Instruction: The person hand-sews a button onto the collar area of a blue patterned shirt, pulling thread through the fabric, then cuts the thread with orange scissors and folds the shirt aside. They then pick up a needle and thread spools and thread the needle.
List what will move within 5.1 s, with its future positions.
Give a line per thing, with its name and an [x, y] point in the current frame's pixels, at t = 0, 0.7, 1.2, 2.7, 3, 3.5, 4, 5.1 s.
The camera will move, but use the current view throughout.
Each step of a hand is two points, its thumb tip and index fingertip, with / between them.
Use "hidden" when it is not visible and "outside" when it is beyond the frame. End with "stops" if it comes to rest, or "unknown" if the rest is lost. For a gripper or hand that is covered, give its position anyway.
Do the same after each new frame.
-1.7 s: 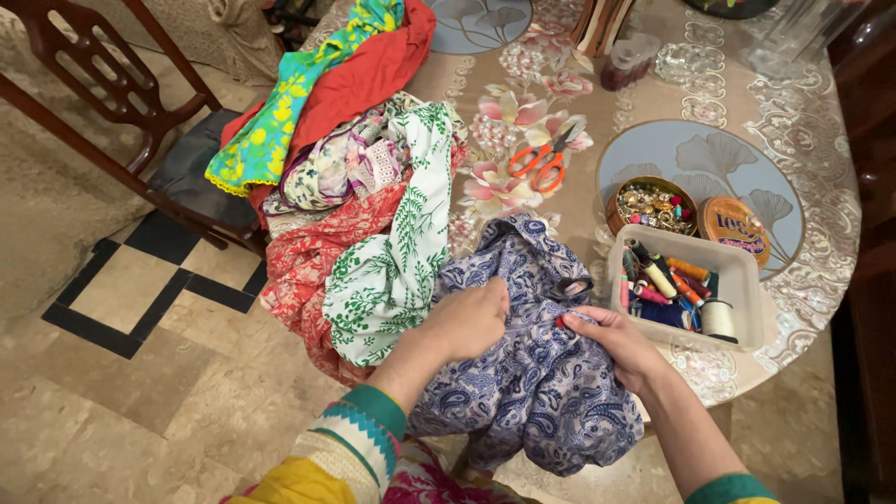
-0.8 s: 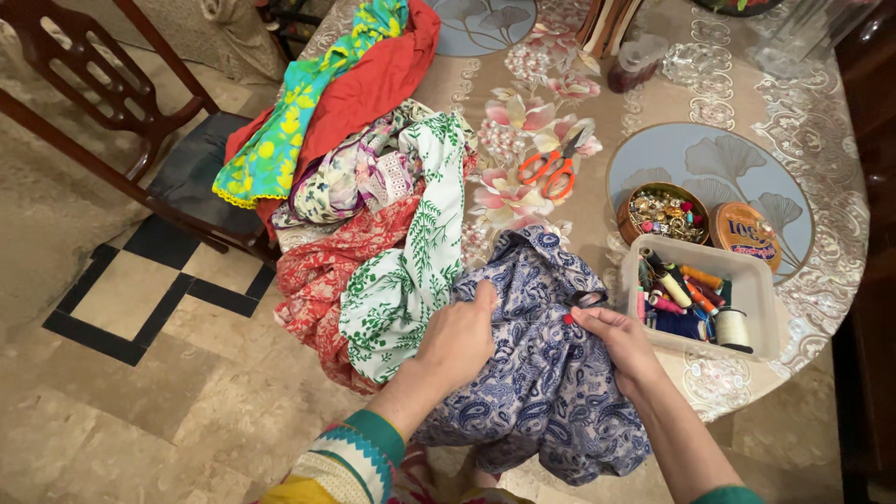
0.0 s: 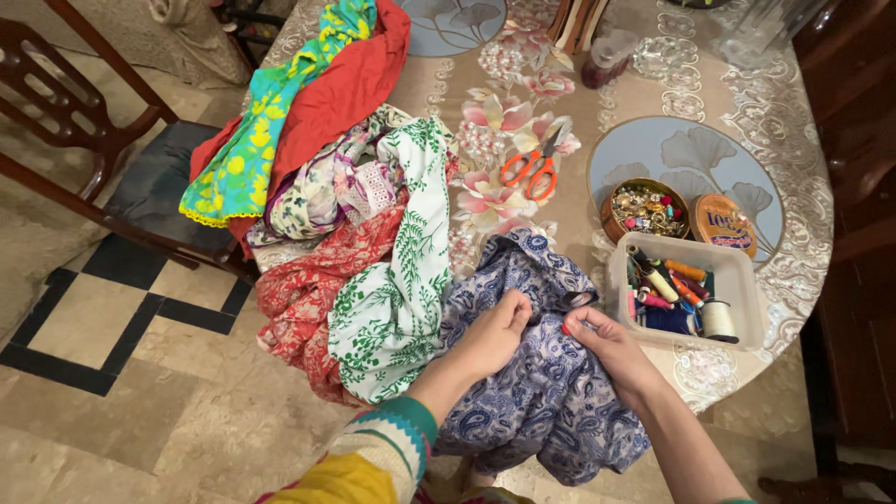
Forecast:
blue paisley shirt: [543, 367] [556, 285] [541, 317] [546, 274] [546, 274] [549, 273] [555, 273] [558, 267]
small red button: [566, 329] [631, 90] hidden [576, 227] [572, 225] [579, 225] [580, 223] [586, 220]
sewing needle with thread: [528, 304] hidden hidden [569, 195] [568, 199] [570, 204] [573, 209] [578, 203]
left hand: [526, 313]/[524, 311] [554, 62]/[555, 43] [564, 191]/[561, 193] [567, 205]/[570, 195] [565, 196]/[573, 206] [560, 202]/[565, 200] [566, 213]/[566, 210] [570, 208]/[569, 209]
right hand: [571, 323]/[564, 329] [632, 89]/[635, 85] [581, 215]/[577, 205] [584, 243]/[577, 226] [585, 230]/[583, 222] [587, 230]/[584, 219] [588, 226]/[580, 222] [596, 223]/[587, 218]

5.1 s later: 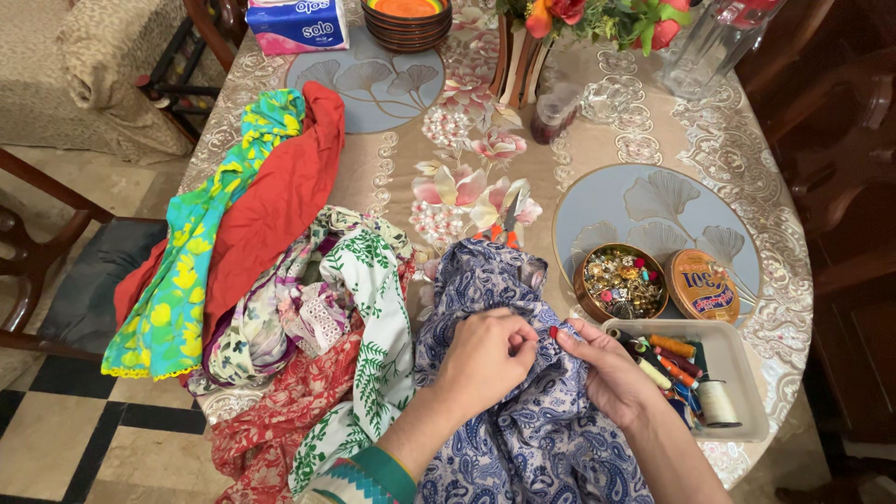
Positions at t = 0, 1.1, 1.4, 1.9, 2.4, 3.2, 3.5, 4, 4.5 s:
blue paisley shirt: [529, 403] [527, 406] [528, 401] [517, 387] [514, 388] [522, 399] stops
sewing needle with thread: [539, 336] [546, 328] [547, 305] [500, 250] [471, 251] [549, 324] [554, 335] stops
left hand: [532, 344]/[530, 343] [547, 337]/[541, 323] [547, 306]/[545, 303] [494, 273]/[497, 269] [472, 283]/[462, 270] [543, 323]/[537, 322] [549, 338]/[543, 331] [546, 341]/[543, 336] [547, 341]/[541, 342]
right hand: [564, 336]/[554, 328] [555, 345]/[559, 332] [559, 341]/[561, 329] [576, 335]/[573, 322] [575, 337]/[579, 325] [571, 338]/[560, 325] stops

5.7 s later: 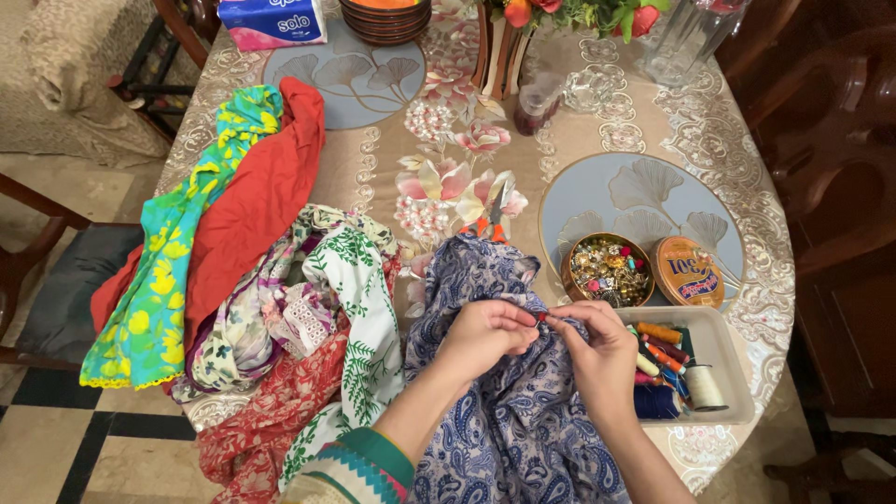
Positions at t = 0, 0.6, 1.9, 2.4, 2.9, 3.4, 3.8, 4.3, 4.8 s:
sewing needle with thread: [540, 325] [541, 331] [545, 339] [559, 294] [510, 214] [444, 203] [510, 245] [560, 334] [554, 334]
left hand: [532, 335]/[530, 326] [518, 319]/[518, 302] [537, 343]/[541, 338] [551, 298]/[549, 298] [511, 241]/[508, 231] [442, 227]/[444, 220] [511, 266]/[515, 260] [545, 331]/[553, 334] [533, 335]/[546, 339]
right hand: [555, 324]/[554, 312] [554, 341]/[550, 330] [553, 354]/[548, 348] [547, 346]/[549, 333] [575, 332]/[576, 322] [570, 355]/[566, 339] [566, 374]/[543, 356] [571, 374]/[554, 360] [579, 371]/[562, 362]

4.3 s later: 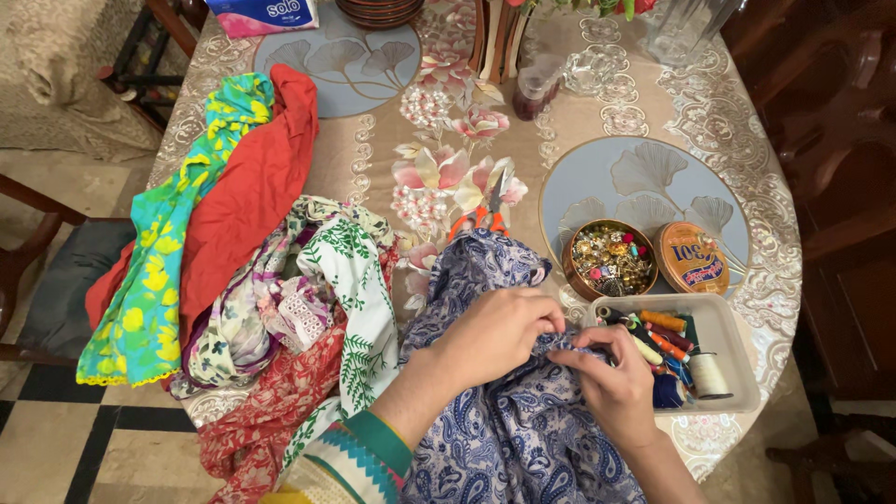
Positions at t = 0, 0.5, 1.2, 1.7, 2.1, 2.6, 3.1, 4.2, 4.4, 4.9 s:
blue paisley shirt: [507, 399] [506, 400] [508, 398] [508, 398] [508, 398] [505, 397] [502, 398] [500, 389] [495, 387] [491, 390]
sewing needle with thread: [561, 325] [556, 325] [553, 327] [554, 326] [554, 327] [554, 331] [563, 324] [511, 229] [505, 238] [489, 300]
left hand: [546, 323]/[554, 325] [534, 327]/[547, 330] [542, 330]/[547, 325] [542, 327]/[546, 324] [541, 327]/[546, 330] [544, 333]/[548, 327] [555, 334]/[569, 319] [523, 248]/[523, 258] [491, 277]/[494, 265] [472, 302]/[466, 298]
right hand: [573, 364]/[556, 351] [581, 362]/[563, 353] [577, 346]/[573, 338] [576, 351]/[567, 344] [574, 350]/[564, 346] [575, 348]/[571, 346] [573, 348]/[570, 344] [576, 340]/[574, 334] [579, 343]/[576, 335] [573, 348]/[567, 336]

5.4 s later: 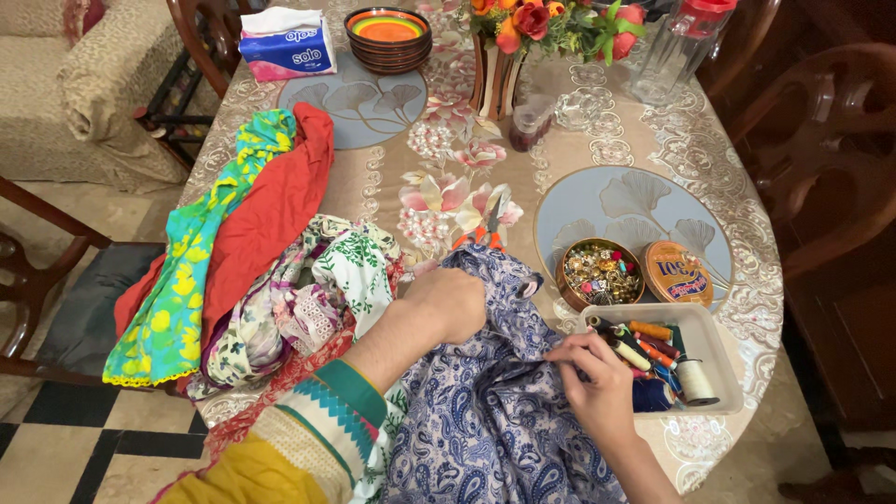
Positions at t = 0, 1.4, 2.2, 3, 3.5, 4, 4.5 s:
sewing needle with thread: [484, 308] [542, 330] [542, 337] [534, 337] [539, 339] stops
left hand: [465, 312]/[463, 317] [528, 333]/[532, 333] [534, 340]/[539, 338] [527, 340]/[527, 333] [532, 343]/[532, 339] [527, 343]/[530, 339] [533, 339]/[534, 331]
right hand: [563, 363]/[553, 354] [568, 364]/[564, 361] [565, 361]/[561, 359] [565, 360]/[559, 357] [565, 357]/[562, 353] [562, 355]/[586, 346] [567, 353]/[612, 344]

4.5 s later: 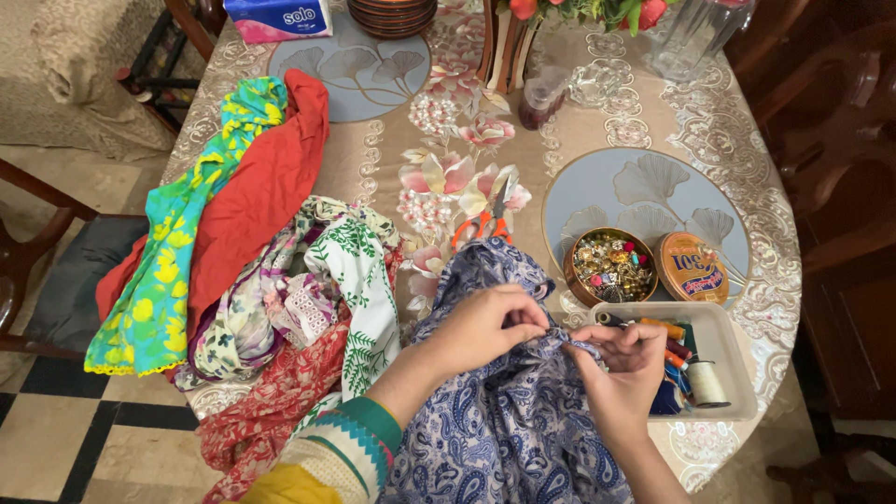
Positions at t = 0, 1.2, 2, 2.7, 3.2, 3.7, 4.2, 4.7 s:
blue paisley shirt: [504, 399] [505, 401] [505, 407] [507, 392] [494, 389] [505, 368] stops
sewing needle with thread: [547, 330] [568, 314] [569, 316] [523, 249] [527, 197] [554, 251] [630, 243] [661, 224]
left hand: [538, 334]/[539, 324] [559, 318]/[562, 310] [566, 310]/[566, 307] [527, 261]/[534, 262] [511, 230]/[521, 218] [550, 261]/[553, 260] [630, 245]/[616, 217] [575, 260]/[581, 255]
right hand: [572, 346]/[620, 339] [560, 339]/[562, 326] [560, 340]/[563, 328] [561, 337]/[563, 328] [547, 361]/[543, 347] [532, 347]/[532, 313] [646, 250]/[627, 246] [672, 220]/[665, 223]

